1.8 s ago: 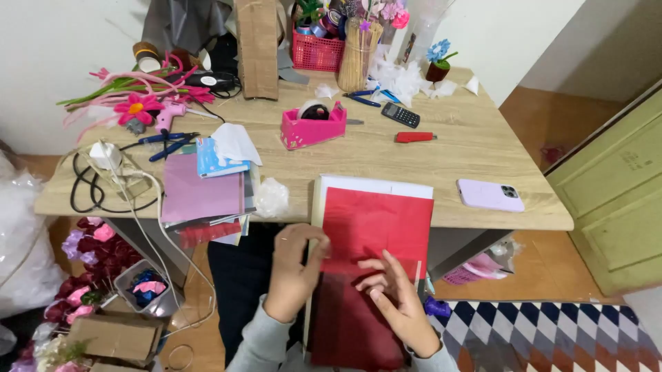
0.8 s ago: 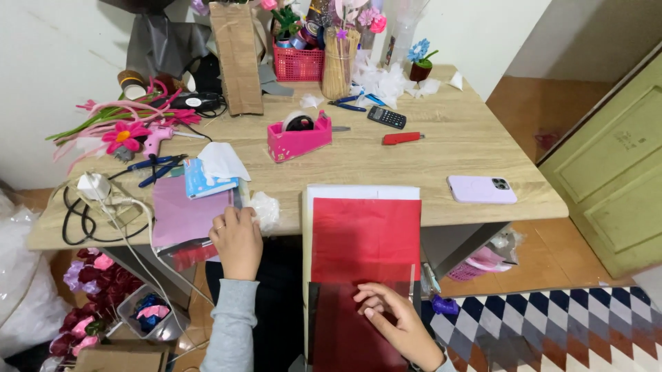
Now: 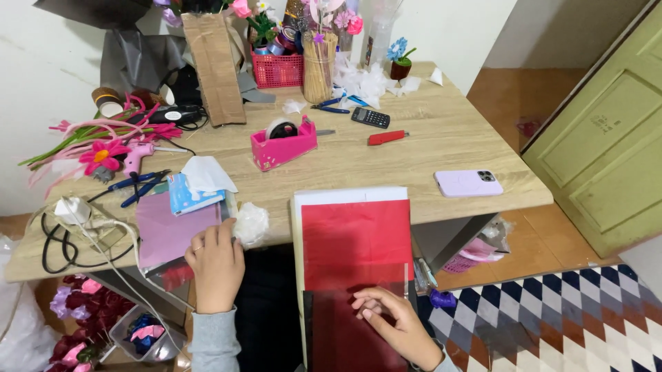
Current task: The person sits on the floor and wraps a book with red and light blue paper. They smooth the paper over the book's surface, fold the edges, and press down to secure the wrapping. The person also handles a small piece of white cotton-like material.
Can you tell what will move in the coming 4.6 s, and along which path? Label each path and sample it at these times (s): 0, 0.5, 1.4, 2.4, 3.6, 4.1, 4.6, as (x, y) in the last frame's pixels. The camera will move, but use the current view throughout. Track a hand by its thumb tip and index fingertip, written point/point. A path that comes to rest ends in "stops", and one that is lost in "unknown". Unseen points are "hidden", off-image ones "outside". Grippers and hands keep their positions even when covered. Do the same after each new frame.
dark red paper sheet: (350, 336) (350, 336) (373, 326) (342, 338) (174, 263) (156, 280) (169, 229)
blue tissue pack: (197, 192) (197, 192) (197, 192) (197, 192) (178, 188) (190, 191) (165, 160)
left hand: (236, 244)/(233, 222) (257, 248)/(258, 229) (240, 280)/(248, 274) (337, 331)/(330, 282) (185, 287)/(141, 271) (136, 300)/(146, 280) (142, 240)/(146, 232)
right hand: (363, 310)/(353, 299) (368, 307)/(358, 296) (400, 294)/(397, 264) (320, 310)/(315, 283) (184, 217)/(186, 205) (202, 215)/(211, 194) (177, 164)/(186, 164)

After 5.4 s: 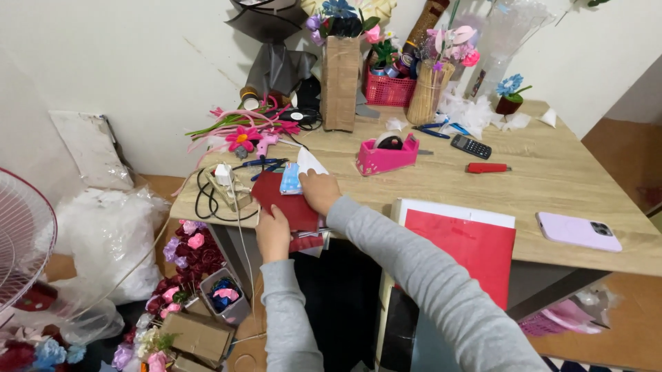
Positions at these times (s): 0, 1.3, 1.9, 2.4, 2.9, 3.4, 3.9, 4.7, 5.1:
left hand: (273, 207)/(273, 213) (433, 313)/(414, 290) (427, 310)/(417, 298) (431, 304)/(422, 302) (430, 308)/(424, 300) (429, 303)/(427, 303) (430, 306)/(428, 308) (433, 319)/(435, 324) (437, 325)/(437, 331)
right hand: (307, 185)/(305, 179) (480, 319)/(482, 299) (471, 324)/(487, 308) (469, 324)/(484, 307) (472, 322)/(479, 302) (473, 317)/(478, 301) (474, 319)/(478, 303) (477, 319)/(479, 305) (477, 320)/(483, 304)

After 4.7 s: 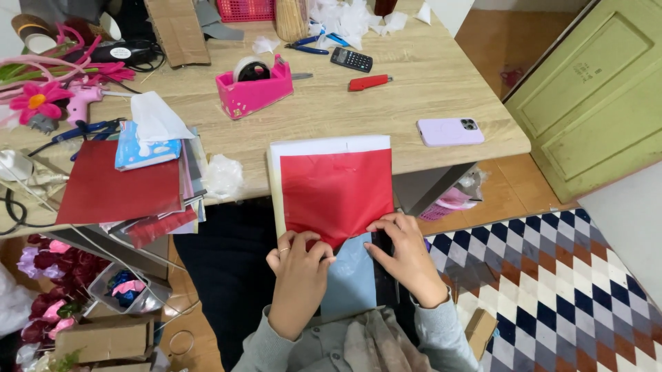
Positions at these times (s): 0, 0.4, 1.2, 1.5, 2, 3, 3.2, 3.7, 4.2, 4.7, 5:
left hand: (328, 257)/(330, 261) (332, 262)/(332, 268) (318, 241)/(321, 246) (310, 234)/(312, 226) (309, 241)/(314, 234) (339, 249)/(329, 236) (337, 243)/(336, 230) (337, 243)/(332, 225) (338, 244)/(334, 236) (337, 247)/(332, 221) (336, 247)/(333, 223)
right hand: (367, 244)/(368, 230) (367, 245)/(371, 228) (374, 236)/(371, 232) (374, 236)/(374, 230) (367, 245)/(376, 239) (360, 256)/(367, 245) (359, 254)/(368, 247) (358, 247)/(362, 249) (359, 245)/(361, 248) (355, 245)/(353, 240) (357, 246)/(356, 243)

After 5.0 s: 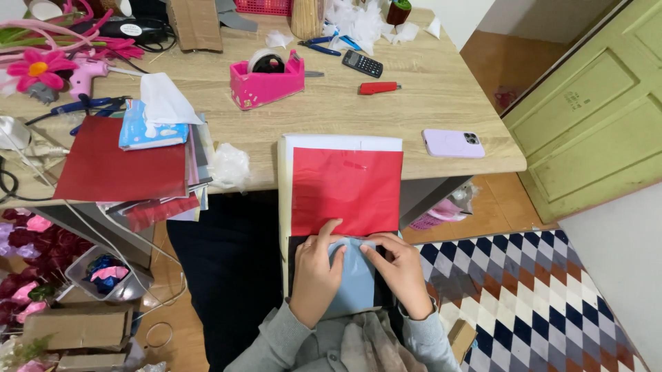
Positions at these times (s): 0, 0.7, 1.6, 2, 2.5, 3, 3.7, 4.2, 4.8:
left hand: (342, 247)/(341, 222) (344, 246)/(342, 243) (345, 251)/(343, 249) (347, 251)/(346, 244) (323, 245)/(324, 233) (338, 255)/(337, 242) (337, 247)/(336, 238) (331, 238)/(333, 230) (315, 256)/(310, 248)
right hand: (363, 247)/(361, 245) (364, 250)/(363, 253) (364, 252)/(373, 264) (367, 256)/(374, 265) (369, 247)/(369, 249) (368, 246)/(365, 240) (348, 245)/(346, 242) (372, 240)/(368, 240) (403, 254)/(403, 250)

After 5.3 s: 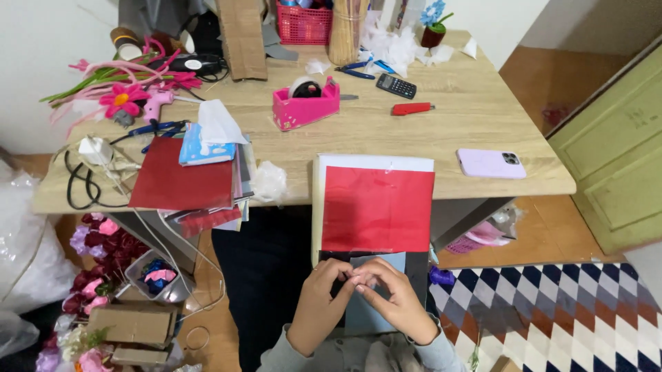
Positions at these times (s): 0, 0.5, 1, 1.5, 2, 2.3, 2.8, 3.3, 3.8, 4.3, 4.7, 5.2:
left hand: (358, 278)/(355, 279) (267, 179)/(270, 178) (265, 181)/(243, 155) (315, 166)/(315, 160) (382, 172)/(380, 165) (383, 175)/(380, 171) (385, 167)/(383, 170) (377, 167)/(379, 170) (365, 177)/(361, 176) (321, 173)/(321, 171) (264, 182)/(269, 177) (263, 180)/(265, 180)
right hand: (359, 285)/(350, 272) (358, 284)/(360, 248) (375, 277)/(375, 246) (388, 239)/(393, 210) (371, 217)/(391, 184) (370, 217)/(390, 185) (370, 208)/(395, 176) (369, 206)/(395, 174) (370, 207)/(397, 173) (370, 207)/(393, 175) stops

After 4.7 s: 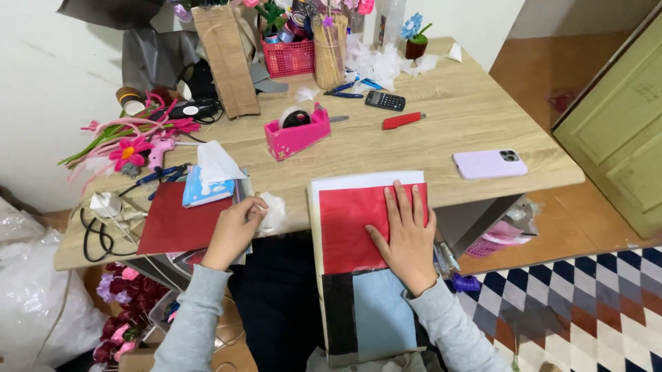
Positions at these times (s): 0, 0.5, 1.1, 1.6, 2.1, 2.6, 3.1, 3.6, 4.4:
book covered with red paper: (373, 263) (373, 263) (373, 263) (373, 263) (373, 263) (366, 244) (374, 199) (370, 200) (356, 196)
light blue paper sheet: (383, 311) (383, 311) (383, 311) (383, 311) (383, 311) (379, 286) (394, 226) (389, 227) (369, 226)
left hand: (262, 213)/(267, 209) (263, 212)/(265, 211) (255, 217)/(263, 215) (341, 289)/(338, 274) (311, 302)/(293, 281) (317, 337)/(312, 287) (342, 296)/(329, 259) (355, 228)/(352, 220) (350, 220)/(347, 222)
right hand: (367, 225)/(385, 191) (367, 228)/(385, 193) (381, 234)/(386, 201) (416, 283)/(414, 270) (419, 286)/(431, 251) (449, 282)/(431, 252) (438, 272)/(449, 244) (420, 275)/(463, 239) (363, 226)/(348, 210)

